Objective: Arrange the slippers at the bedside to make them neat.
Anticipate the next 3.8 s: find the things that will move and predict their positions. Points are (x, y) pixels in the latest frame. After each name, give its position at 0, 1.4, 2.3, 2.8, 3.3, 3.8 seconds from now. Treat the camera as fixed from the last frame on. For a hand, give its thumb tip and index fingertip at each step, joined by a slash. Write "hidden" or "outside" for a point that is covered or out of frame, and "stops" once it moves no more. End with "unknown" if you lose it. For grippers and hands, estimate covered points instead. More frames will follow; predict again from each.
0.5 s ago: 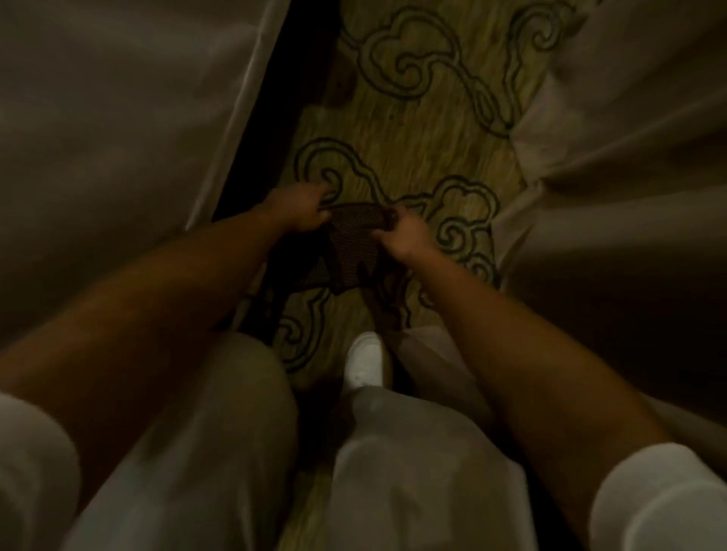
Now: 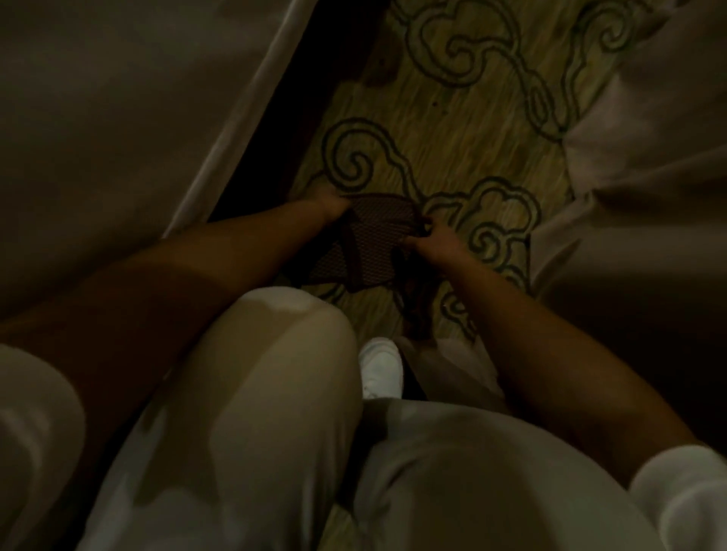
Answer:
dark brown woven slipper: (358, 242) (347, 272) (362, 271) stops
dark brown woven slipper: hidden (362, 213) (372, 206) (370, 205) (370, 207) (377, 211)
left hand: (356, 199)/(340, 178) (360, 214)/(349, 215) (355, 215)/(357, 204) (358, 225)/(359, 198) (356, 241)/(359, 196) (358, 248)/(366, 203)
right hand: (400, 244)/(414, 226) (395, 278)/(404, 275) (418, 282)/(424, 280) (416, 268)/(433, 254) (418, 210)/(436, 206) (419, 244)/(441, 236)

